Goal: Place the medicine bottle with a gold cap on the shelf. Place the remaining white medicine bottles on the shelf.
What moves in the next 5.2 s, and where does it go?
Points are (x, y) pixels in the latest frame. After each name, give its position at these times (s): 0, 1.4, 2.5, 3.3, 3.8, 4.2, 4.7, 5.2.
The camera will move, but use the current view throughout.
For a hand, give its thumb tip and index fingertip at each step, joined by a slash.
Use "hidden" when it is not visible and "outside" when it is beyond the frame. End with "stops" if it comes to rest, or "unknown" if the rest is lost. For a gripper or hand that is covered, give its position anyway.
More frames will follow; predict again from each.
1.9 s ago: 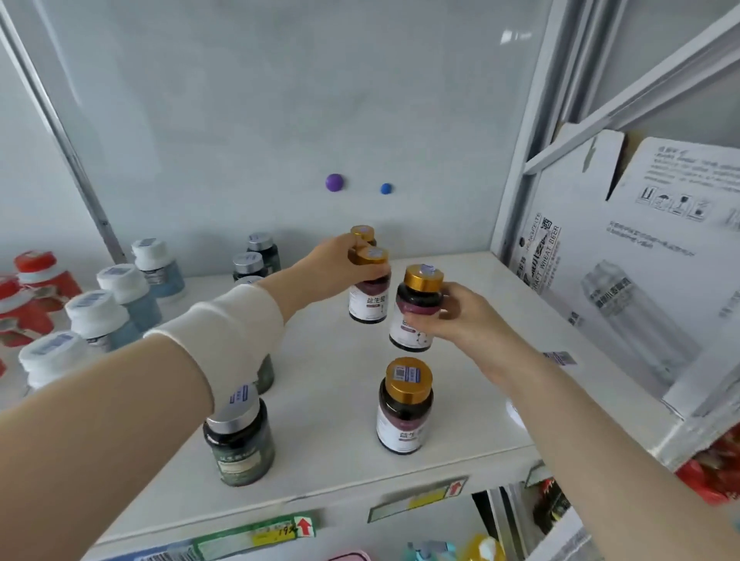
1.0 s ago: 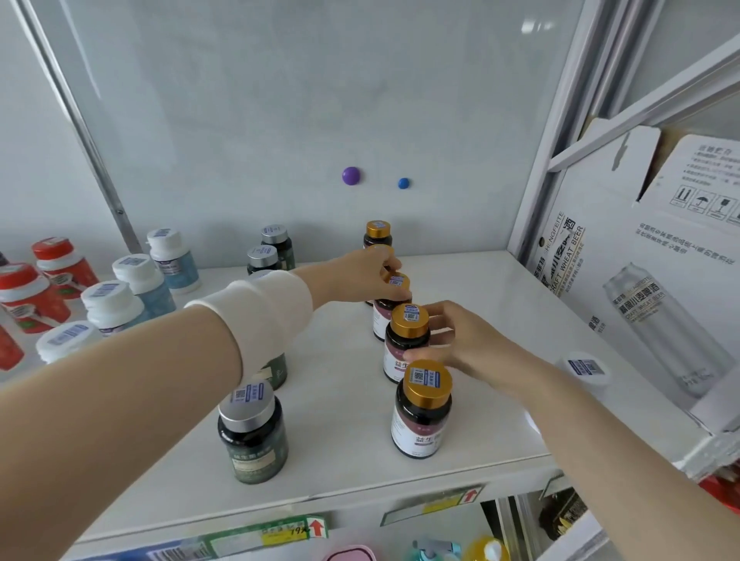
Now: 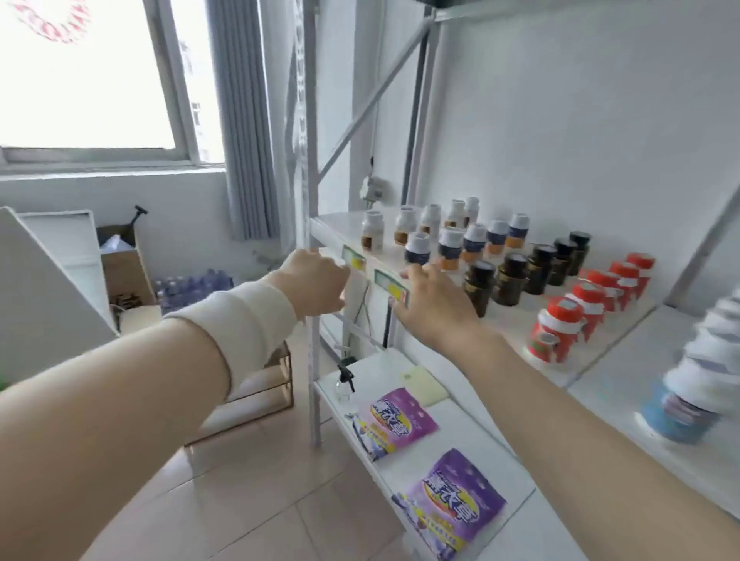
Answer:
white medicine bottle with blue label: hidden (206, 314) (223, 343) (245, 262) (322, 308) (456, 402) outside hidden
white medicine bottle with blue label: hidden (215, 312) (244, 335) (258, 274) (289, 331) (460, 503) outside hidden
left hand: (346, 296)/(340, 279) (202, 314)/(200, 319) (223, 335)/(224, 338) (250, 247)/(256, 261) (338, 284)/(340, 300) (480, 368)/(500, 406) outside unknown
right hand: (392, 296)/(403, 272) (239, 314)/(244, 317) (240, 340)/(250, 343) (263, 279)/(267, 287) (282, 326)/(323, 359) (465, 504)/(493, 508) outside unknown

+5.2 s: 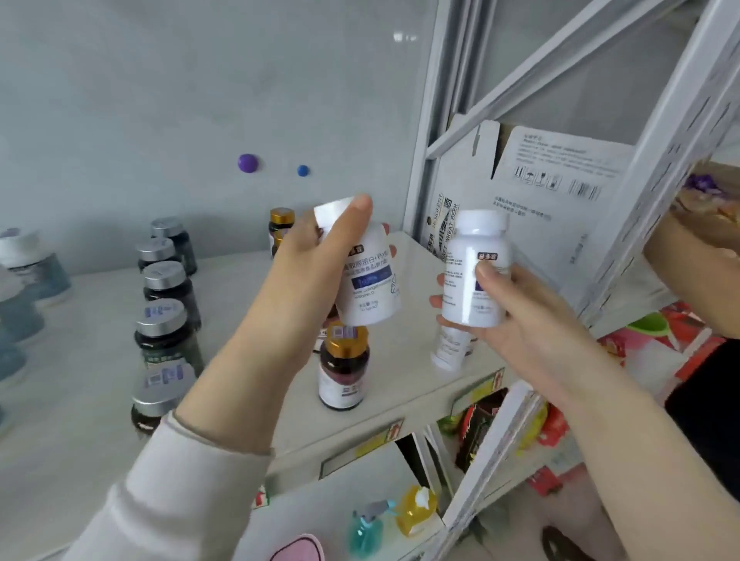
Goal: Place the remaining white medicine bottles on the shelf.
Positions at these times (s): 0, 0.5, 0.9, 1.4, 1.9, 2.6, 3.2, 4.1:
white medicine bottle with blue label: (361, 263) (370, 215) (366, 222) (360, 220) stops
white medicine bottle with blue label: (476, 268) (433, 225) (389, 239) (376, 239) stops
left hand: (366, 193)/(372, 213) (387, 189)/(371, 187) (380, 215)/(367, 209) (371, 214)/(359, 205) (306, 187)/(298, 169) unknown
right hand: (480, 271)/(448, 253) (412, 235)/(416, 219) (379, 255)/(380, 236) (365, 254)/(369, 235) (356, 206)/(357, 174) unknown

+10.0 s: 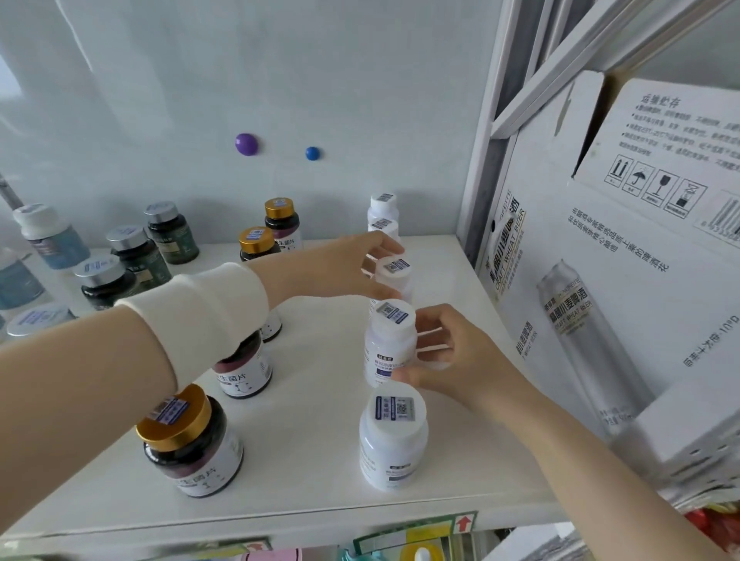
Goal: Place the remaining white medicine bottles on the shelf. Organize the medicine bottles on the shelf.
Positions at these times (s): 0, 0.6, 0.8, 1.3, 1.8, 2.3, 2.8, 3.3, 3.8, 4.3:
dark medicine bottle with gold cap: (269, 324) (269, 324) (269, 324) (269, 324) (269, 324) (252, 295) (252, 295) (261, 288) stops
dark medicine bottle with gold cap: (242, 363) (242, 363) (242, 363) (242, 363) (242, 363) (233, 347) (224, 349) (209, 350) stops
left hand: (403, 294)/(405, 252) (397, 289)/(398, 261) (392, 290)/(394, 242) (195, 279)/(210, 243) (232, 300)/(250, 256) (249, 293)/(265, 263) (247, 292)/(264, 263) (133, 257)/(163, 220) (59, 288)/(95, 245) (115, 287)/(133, 259)
right hand: (387, 372)/(405, 324) (387, 372)/(401, 333) (385, 378)/(390, 320) (282, 307)/(289, 248) (217, 373)/(266, 310) (209, 366)/(251, 311) (210, 367)/(248, 313) (210, 288)/(227, 226) (49, 350)/(81, 281) (36, 367)/(75, 315)

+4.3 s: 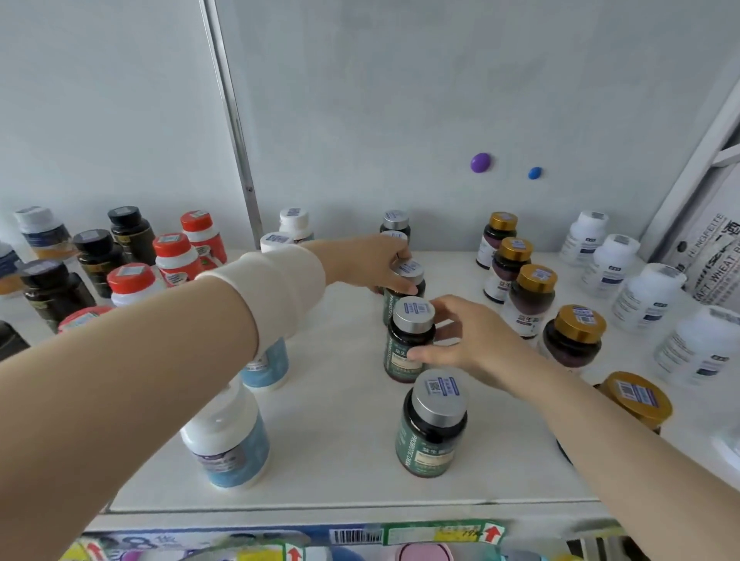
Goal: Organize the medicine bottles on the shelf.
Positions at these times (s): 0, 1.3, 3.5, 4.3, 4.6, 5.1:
left hand: (416, 287)/(406, 262) (255, 271)/(273, 240) unknown
right hand: (401, 354)/(409, 310) (294, 333)/(297, 271) (78, 375)/(122, 313) (78, 363)/(116, 319) (72, 363)/(112, 322) (25, 263)/(71, 204)

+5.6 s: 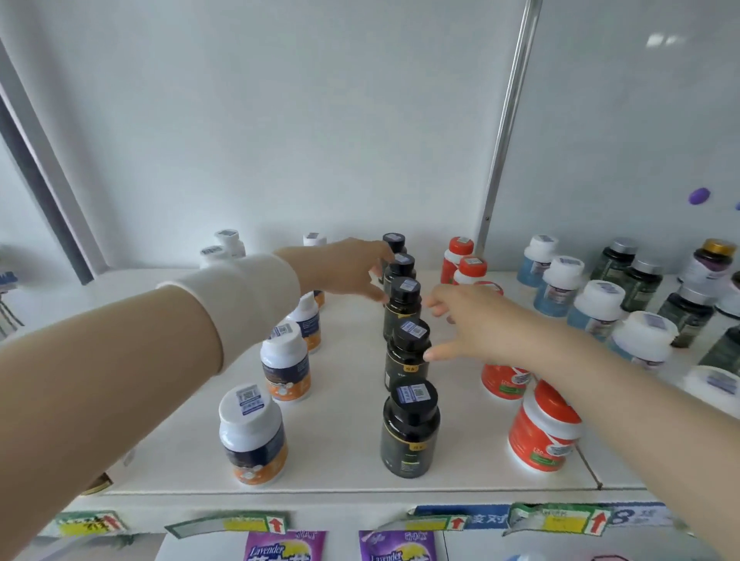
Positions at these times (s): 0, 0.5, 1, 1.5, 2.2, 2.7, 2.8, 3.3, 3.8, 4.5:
left hand: (387, 299)/(392, 261) (409, 307)/(408, 272) (413, 306)/(409, 291) (394, 286)/(400, 254) (276, 306)/(288, 270) (302, 311)/(307, 293) (302, 310)/(306, 293) (271, 282)/(286, 254) (112, 312)/(140, 283) (195, 310)/(205, 291)
right hand: (418, 350)/(415, 293) (393, 367)/(416, 323) (399, 367)/(412, 330) (408, 351)/(426, 291) (291, 365)/(299, 312) (267, 371)/(292, 335) (269, 374)/(292, 340) (283, 325)/(310, 275) (215, 333)/(219, 293) (139, 377)/(177, 339)

